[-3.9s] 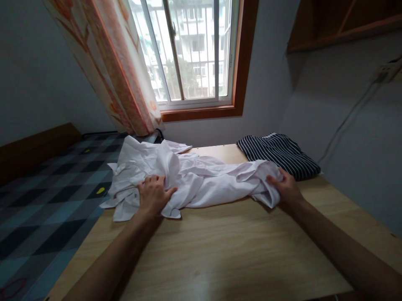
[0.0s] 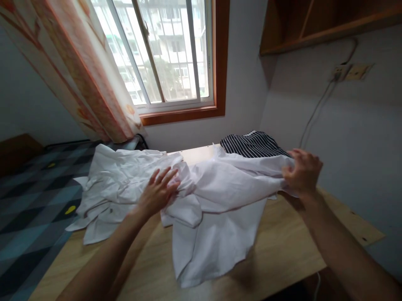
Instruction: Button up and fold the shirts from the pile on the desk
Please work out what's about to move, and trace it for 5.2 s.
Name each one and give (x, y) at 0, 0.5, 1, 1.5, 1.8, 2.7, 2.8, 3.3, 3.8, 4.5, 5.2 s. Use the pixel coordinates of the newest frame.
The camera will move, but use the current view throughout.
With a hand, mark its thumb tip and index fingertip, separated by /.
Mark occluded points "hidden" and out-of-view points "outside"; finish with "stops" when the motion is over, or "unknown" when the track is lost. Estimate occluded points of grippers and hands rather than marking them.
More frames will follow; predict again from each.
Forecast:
white button-up shirt: (223, 205) (226, 217) (231, 221) (218, 198) (216, 200) (199, 191) (201, 192) (209, 188) (213, 208) (218, 207) (204, 211)
left hand: (172, 189)/(179, 188) (187, 211)/(175, 227) (177, 227)/(195, 214) (172, 161)/(170, 151) (206, 240)/(209, 213) (110, 198)/(97, 192) (153, 213)/(150, 204) (202, 234)/(207, 224) (212, 289)/(212, 274) (220, 227)/(220, 200) (175, 194)/(174, 187)
right hand: (284, 167)/(283, 155) (225, 174)/(226, 160) (233, 169)/(229, 168) (229, 148)/(228, 138) (239, 194)/(234, 175) (255, 207)/(248, 198) (262, 200)/(252, 195) (315, 183)/(311, 182) (296, 196)/(291, 188) unknown

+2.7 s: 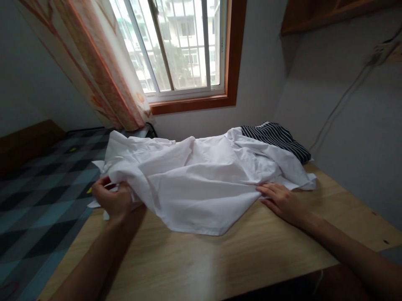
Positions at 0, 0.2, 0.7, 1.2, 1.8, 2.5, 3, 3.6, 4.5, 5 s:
white button-up shirt: (207, 180) (209, 181) (218, 177) (220, 197) (225, 196) (212, 199) (199, 200) (215, 196) (214, 185) (211, 180)
left hand: (123, 181)/(111, 175) (163, 198)/(160, 189) (210, 220)/(214, 211) (219, 270)/(219, 257) (226, 215)/(228, 190) (183, 181)/(182, 174) (128, 180)/(122, 181) (257, 247)/(265, 247) (193, 139)/(186, 138) (187, 134)/(184, 127)
right hand: (263, 199)/(256, 190) (271, 192)/(261, 186) (335, 178)/(330, 177) (309, 190)/(304, 182) unknown

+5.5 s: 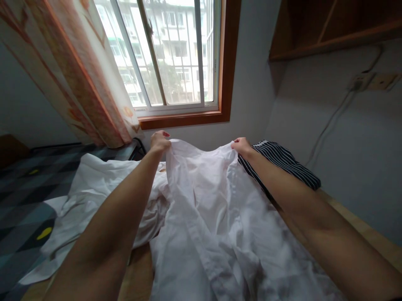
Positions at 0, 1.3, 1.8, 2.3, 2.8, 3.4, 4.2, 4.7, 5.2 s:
white button-up shirt: (214, 217) (220, 244) (224, 249) (222, 244) (220, 245) (225, 241) (225, 234) (223, 237) (225, 231)
left hand: (170, 145)/(171, 137) (149, 174)/(147, 177) (198, 216)/(203, 207) (177, 193)/(177, 198) (77, 158)/(81, 153) (114, 199)/(114, 200) (217, 191)/(219, 181) (218, 181)/(222, 183) (233, 191)/(233, 188)

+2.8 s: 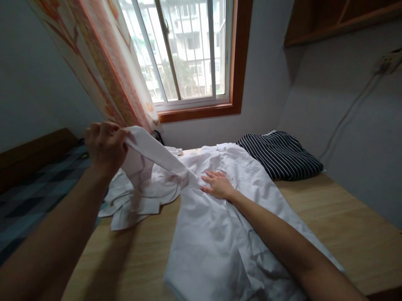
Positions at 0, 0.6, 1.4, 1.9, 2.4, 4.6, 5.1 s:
white button-up shirt: (223, 207) (227, 206) (228, 204) (225, 203) (228, 201) (223, 205) (228, 209)
left hand: (125, 136)/(126, 134) (146, 169)/(146, 170) (223, 171)/(225, 163) (224, 162)/(227, 165) (236, 170)/(237, 170) (268, 173)/(271, 175) (220, 233)/(216, 203)
right hand: (201, 189)/(201, 178) (237, 162)/(244, 152) (249, 174)/(247, 169) (270, 134)/(263, 133) (256, 175)/(257, 167) (319, 172)/(323, 161) (269, 257)/(252, 222)

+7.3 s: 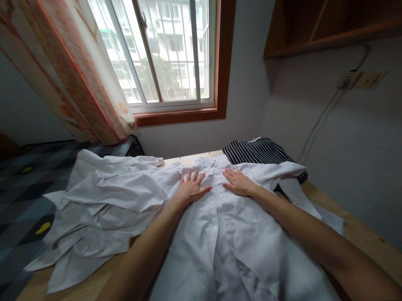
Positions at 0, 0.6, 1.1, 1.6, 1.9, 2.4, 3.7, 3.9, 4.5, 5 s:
left hand: (211, 187)/(205, 175) (209, 171)/(211, 171) (210, 171)/(210, 171) (209, 168)/(210, 169) (212, 170)/(213, 170) (212, 170)/(214, 170) (214, 169)/(213, 166) (213, 170)/(213, 167) (213, 171)/(214, 170) (209, 171)/(209, 167)
right hand: (223, 184)/(222, 173) (214, 171)/(215, 170) (219, 165)/(217, 165) (218, 168)/(215, 168) (217, 168)/(216, 169) (217, 168)/(217, 169) (215, 170)/(214, 171) (215, 171)/(215, 173) (216, 168)/(216, 170) (222, 172)/(222, 167)

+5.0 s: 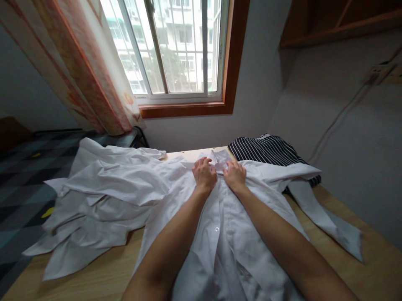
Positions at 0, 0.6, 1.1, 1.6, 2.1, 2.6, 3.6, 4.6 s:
white button-up shirt: (221, 221) (221, 220) (221, 220) (222, 221) (221, 221) (222, 227) (221, 238) (222, 241)
left hand: (212, 167)/(213, 163) (212, 172)/(202, 166) (206, 173)/(200, 170) (207, 174)/(200, 169) (204, 170)/(197, 165) (205, 157)/(193, 152) (203, 169)/(204, 167) (201, 176)/(197, 175)
right hand: (226, 169)/(227, 163) (226, 163)/(228, 156) (225, 163)/(216, 154) (229, 164)/(216, 150) (224, 159)/(217, 156) (227, 179)/(225, 183) (236, 169)/(236, 169) (236, 175)/(236, 169)

